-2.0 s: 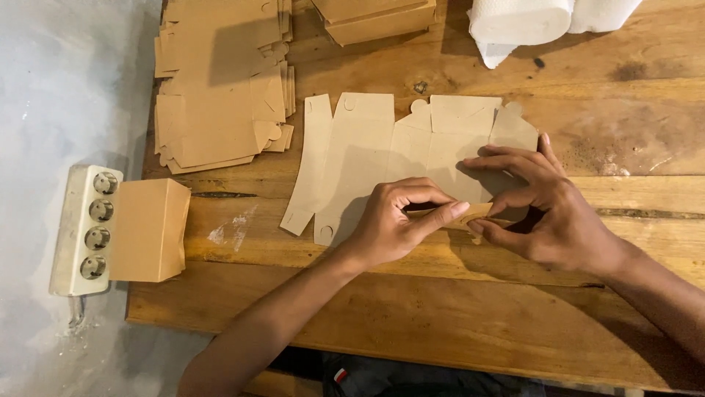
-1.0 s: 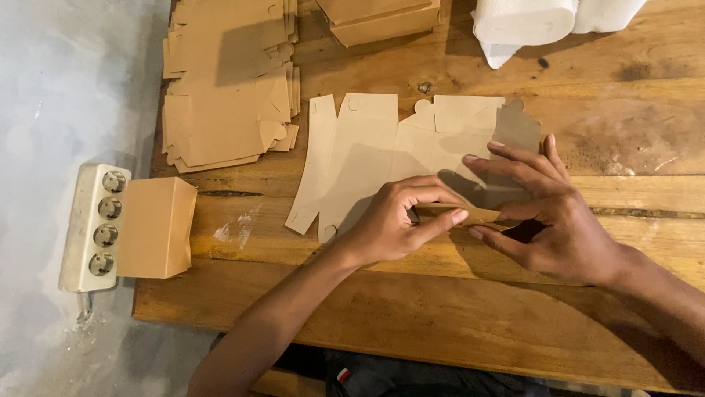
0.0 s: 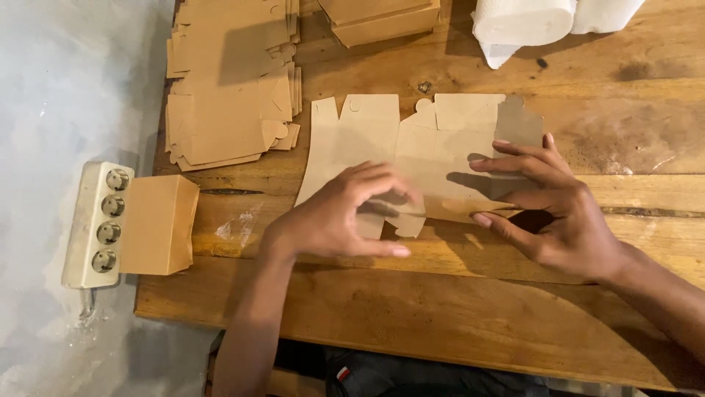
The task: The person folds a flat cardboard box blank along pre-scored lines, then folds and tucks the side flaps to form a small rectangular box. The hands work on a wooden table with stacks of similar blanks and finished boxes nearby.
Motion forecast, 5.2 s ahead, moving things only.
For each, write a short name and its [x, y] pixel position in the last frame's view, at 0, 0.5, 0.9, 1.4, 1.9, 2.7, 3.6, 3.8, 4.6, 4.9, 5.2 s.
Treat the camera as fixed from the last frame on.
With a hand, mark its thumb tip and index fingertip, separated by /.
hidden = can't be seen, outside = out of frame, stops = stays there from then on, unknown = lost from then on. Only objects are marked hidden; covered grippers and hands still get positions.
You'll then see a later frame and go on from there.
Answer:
brown cardboard box blank: [421, 163] [428, 165] [428, 171] [428, 170] [432, 167] [424, 172] [424, 173] [423, 170] [433, 171] [450, 194] [443, 213]
left hand: [412, 254]/[422, 208] [416, 226]/[427, 216] [429, 238]/[438, 213] [431, 236]/[439, 217] [440, 235]/[431, 222] [439, 251]/[426, 240] [441, 250]/[424, 240] [438, 255]/[423, 243] [437, 249]/[441, 241] [406, 269]/[414, 264] [362, 226]/[373, 233]
right hand: [477, 224]/[473, 205] [480, 221]/[475, 201] [481, 231]/[470, 222] [481, 237]/[468, 227] [475, 238]/[467, 223] [472, 238]/[462, 215] [474, 247]/[467, 234] [477, 246]/[479, 240] [484, 255]/[483, 245] [578, 163]/[527, 179] [547, 186]/[527, 210]

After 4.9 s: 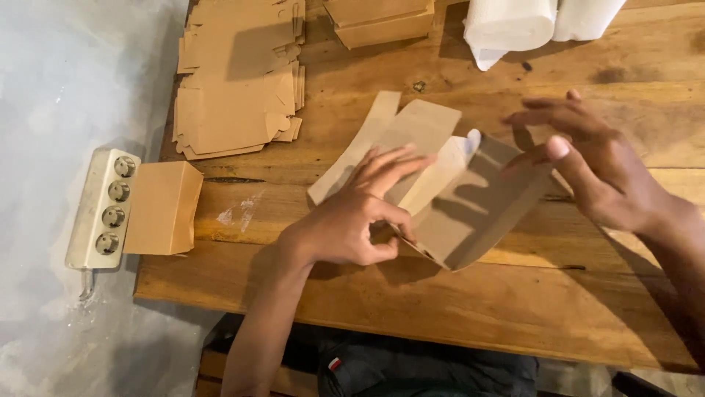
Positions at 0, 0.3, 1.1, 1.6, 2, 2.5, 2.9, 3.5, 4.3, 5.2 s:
brown cardboard box blank: [438, 179] [432, 197] [430, 157] [454, 163] [498, 176] [504, 166] [515, 160] [520, 157] [518, 156] [507, 144]
left hand: [397, 249]/[405, 244] [357, 209]/[367, 215] [407, 249]/[405, 244] [395, 233]/[391, 229] [431, 224]/[406, 216] [440, 218]/[424, 219] [453, 218]/[453, 202] [462, 224]/[437, 219] [454, 226]/[440, 224] [440, 211]/[417, 218]
right hand: [550, 144]/[509, 165] [524, 166]/[510, 195] [462, 264]/[441, 250] [460, 259]/[437, 245] [483, 222]/[476, 225] [485, 205]/[477, 210] [482, 210]/[469, 212] [475, 217]/[462, 212] [474, 215]/[461, 210] [521, 214]/[510, 198]

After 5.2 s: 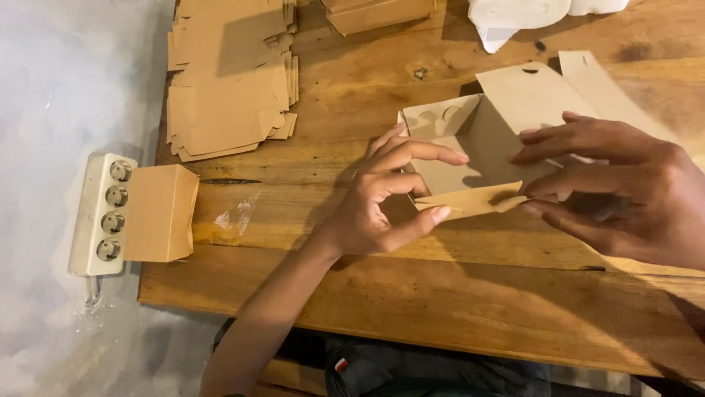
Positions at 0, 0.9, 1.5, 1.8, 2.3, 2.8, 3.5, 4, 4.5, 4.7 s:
brown cardboard box blank: [520, 138] [528, 140] [528, 140] [526, 142] [527, 142] [526, 145] [524, 146] [493, 118] [516, 141] [526, 132]
left hand: [445, 215]/[420, 221] [467, 215]/[463, 221] [466, 215]/[458, 220] [467, 218]/[461, 221] [473, 225]/[478, 222] [475, 220]/[468, 218] [469, 212]/[459, 219] [425, 165]/[428, 164] [467, 212]/[472, 203] [449, 223]/[467, 206]
right hand: [536, 214]/[523, 197] [495, 224]/[509, 217] [487, 227]/[502, 221] [493, 232]/[497, 223] [490, 235]/[506, 237] [487, 237]/[487, 223] [505, 217]/[499, 216] [610, 253]/[585, 229] [472, 220]/[518, 219] [482, 202]/[514, 235]

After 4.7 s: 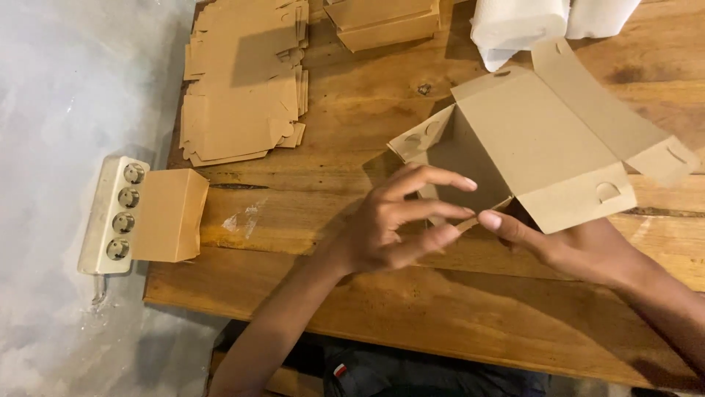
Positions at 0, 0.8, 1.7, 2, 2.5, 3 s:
brown cardboard box blank: [523, 149] [514, 155] [515, 122] [477, 164] [467, 139] [465, 133]
left hand: [448, 232]/[467, 217] [405, 149]/[406, 147] [410, 135]/[401, 124] [469, 220]/[459, 210] [476, 191]/[473, 180] [484, 187]/[483, 179]
right hand: [482, 213]/[512, 247] [473, 229]/[492, 245] [548, 173]/[550, 165] [531, 206]/[520, 162] [527, 200]/[540, 177] [529, 199]/[533, 190]

